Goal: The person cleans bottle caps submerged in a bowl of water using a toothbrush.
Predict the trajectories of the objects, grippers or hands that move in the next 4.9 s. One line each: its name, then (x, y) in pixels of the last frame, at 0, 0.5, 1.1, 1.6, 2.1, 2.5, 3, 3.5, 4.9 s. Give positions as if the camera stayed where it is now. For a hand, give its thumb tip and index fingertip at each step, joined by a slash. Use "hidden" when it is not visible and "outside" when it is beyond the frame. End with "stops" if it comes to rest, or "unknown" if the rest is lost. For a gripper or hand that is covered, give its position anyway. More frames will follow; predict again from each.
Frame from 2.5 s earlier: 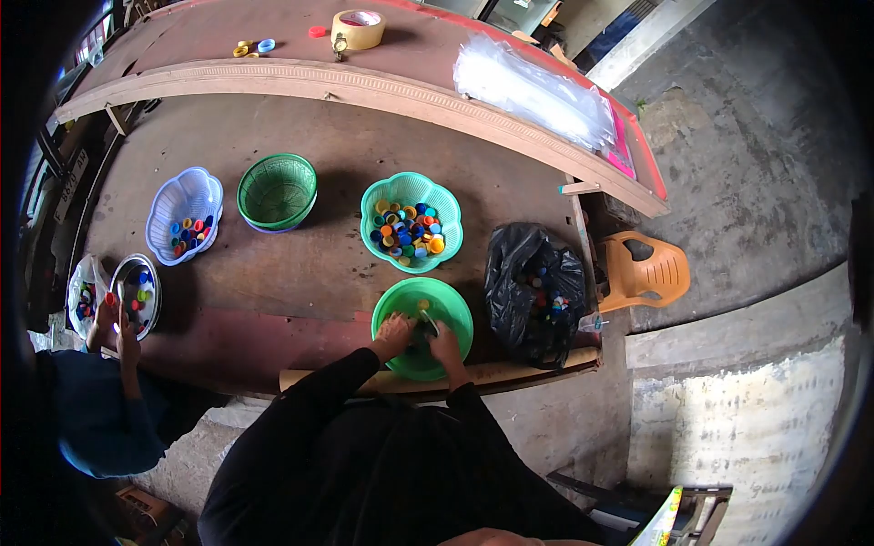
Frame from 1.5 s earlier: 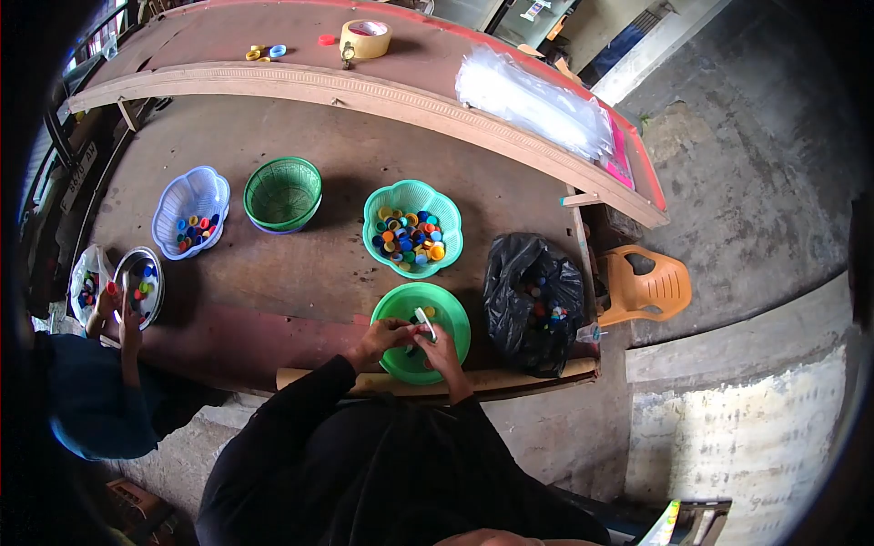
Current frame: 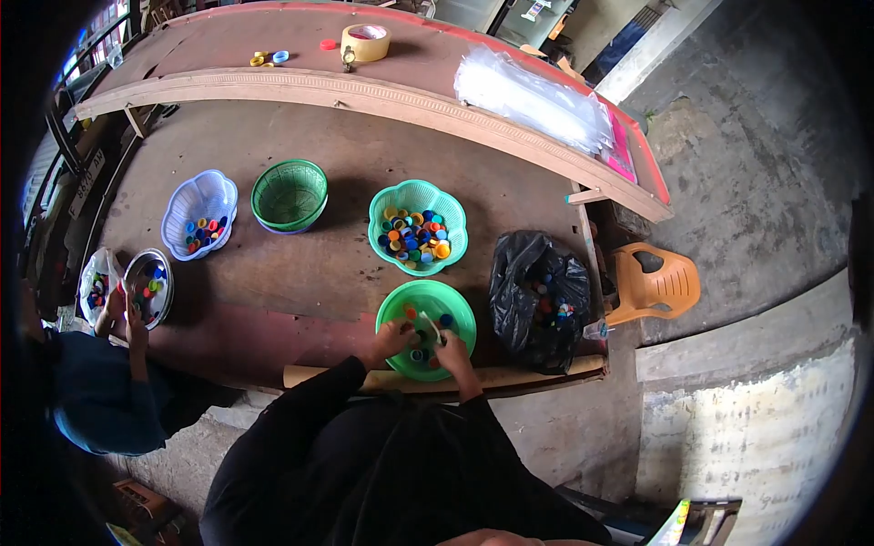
red bottle cap: (407, 328) (408, 329) (411, 335) (414, 340) (410, 339) (409, 341) (409, 335) (413, 331) (413, 344)
left hand: (414, 332)/(411, 329) (401, 321)/(411, 324) (408, 326)/(414, 328) (419, 342)/(415, 336) (406, 339)/(409, 334) (407, 341)/(410, 334) (402, 336)/(407, 328) (418, 335)/(412, 328) (424, 347)/(413, 340)
right hand: (436, 343)/(440, 327) (440, 350)/(444, 334) (445, 354)/(439, 337) (454, 345)/(447, 327) (447, 335)/(437, 324) (452, 350)/(442, 336) (454, 337)/(443, 324) (453, 334)/(441, 322) (458, 344)/(448, 332)

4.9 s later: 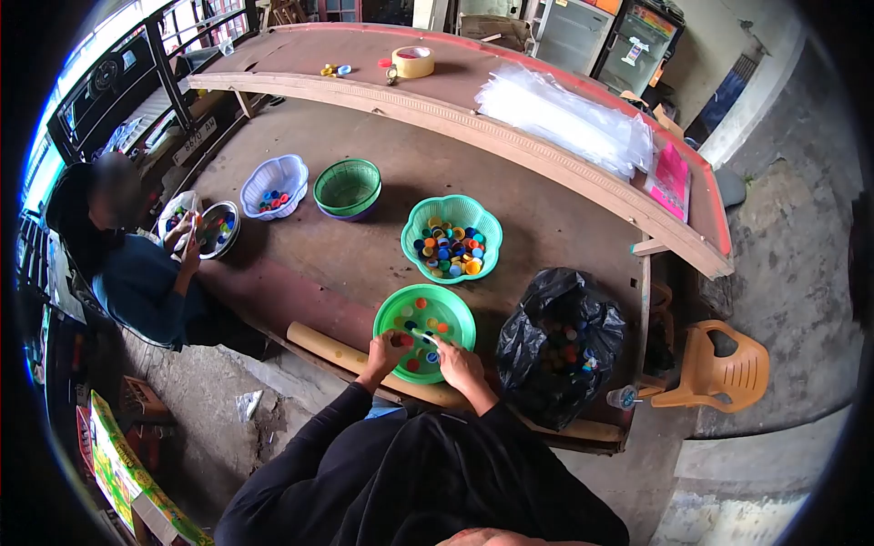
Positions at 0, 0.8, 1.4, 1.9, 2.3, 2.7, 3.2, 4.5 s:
white toothbrush: (427, 337) (430, 329) (420, 331) (419, 332) (426, 329) (442, 321) (458, 357) (450, 350)
red bottle cap: (403, 340) (406, 333) (405, 333) (405, 336) (406, 338) (399, 333) (424, 302) (458, 246)
left hand: (411, 346)/(405, 336) (413, 337)/(408, 329) (404, 324)/(409, 325) (403, 327)/(410, 328) (405, 335)/(408, 329) (399, 336)/(401, 327) (428, 303)/(430, 296) (411, 325)/(419, 324)
right hand: (442, 353)/(437, 339) (443, 343)/(441, 328) (434, 347)/(430, 333) (433, 352)/(431, 335) (438, 350)/(436, 332) (453, 345)/(454, 326) (469, 376)/(467, 358) (459, 368)/(462, 354)

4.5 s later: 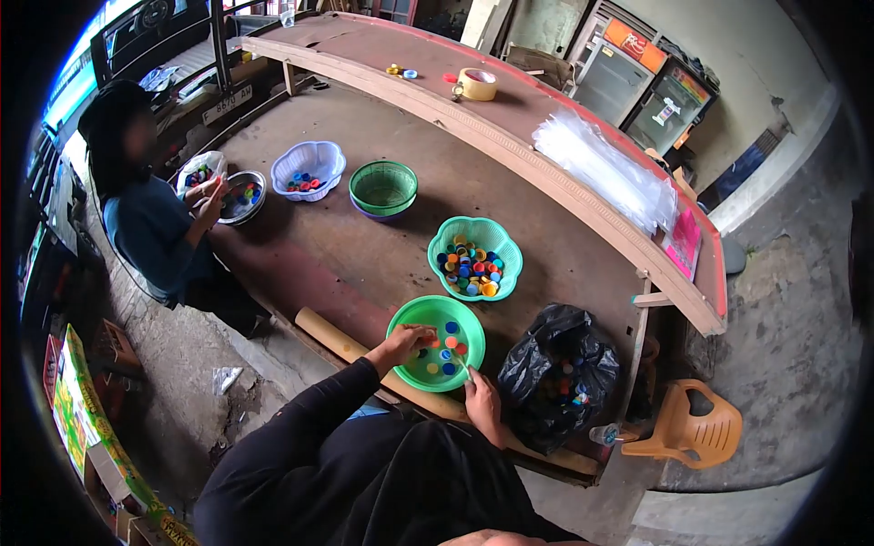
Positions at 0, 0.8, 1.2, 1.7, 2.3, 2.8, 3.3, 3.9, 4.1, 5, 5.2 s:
white toothbrush: (462, 363) (440, 318) (457, 332) (443, 331) (442, 330) (440, 346) (435, 345) (437, 341) (429, 338) stops
left hand: (428, 332)/(434, 333) (425, 327)/(430, 324) (420, 342)/(430, 335) (424, 340)/(428, 338) (425, 339)/(429, 336) (423, 344)/(429, 337) (423, 344)/(428, 338) (416, 314)/(421, 320) stops
right hand: (467, 381)/(472, 368) (430, 337)/(436, 336) (448, 342)/(453, 349) (431, 347)/(433, 353) (437, 348)/(445, 341) (438, 368)/(449, 353) (434, 365)/(443, 350) (438, 360)/(446, 348) (428, 359)/(436, 346) (435, 353)/(443, 340) (426, 357)/(436, 341)

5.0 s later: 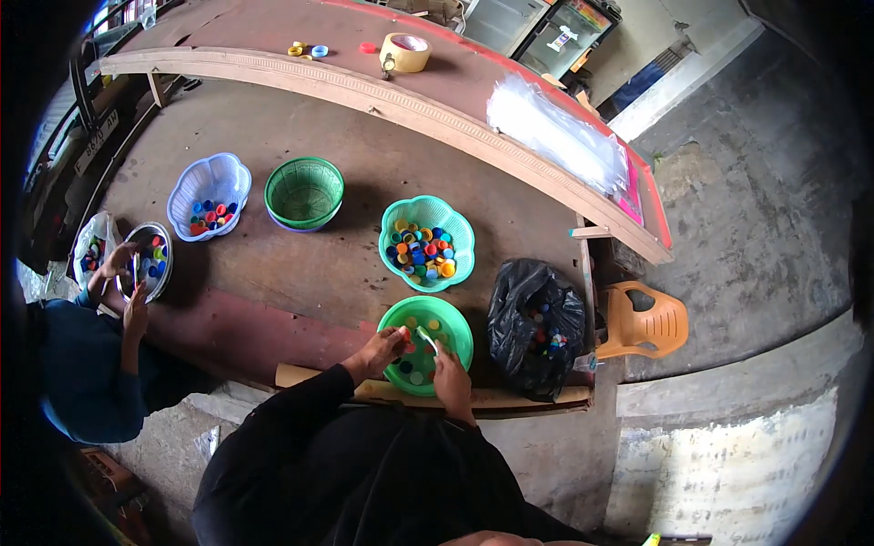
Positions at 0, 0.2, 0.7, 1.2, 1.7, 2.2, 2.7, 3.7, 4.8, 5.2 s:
white toothbrush: (429, 340) (425, 345) (424, 353) (423, 351) (421, 351) (420, 352) (436, 341) (441, 353) (433, 348) (446, 348)
orange-red bottle cap: (408, 345) (408, 339) (406, 338) (409, 340) (403, 339) (403, 340) (414, 326) (420, 340) stops
left hand: (403, 328)/(408, 335) (407, 331)/(411, 339) (403, 329)/(410, 338) (407, 332)/(410, 345) (411, 349)/(409, 338) (410, 354)/(407, 341) (421, 331)/(420, 327) (427, 347)/(430, 339) (410, 329)/(417, 332) (417, 334)/(423, 337)
right hand: (437, 361)/(438, 344) (431, 369)/(432, 349) (435, 368)/(433, 352) (431, 375)/(431, 355) (431, 373)/(430, 353) (435, 374)/(433, 352) (441, 365)/(443, 350) (447, 375)/(451, 358) (438, 361)/(436, 347) (447, 369)/(453, 353)

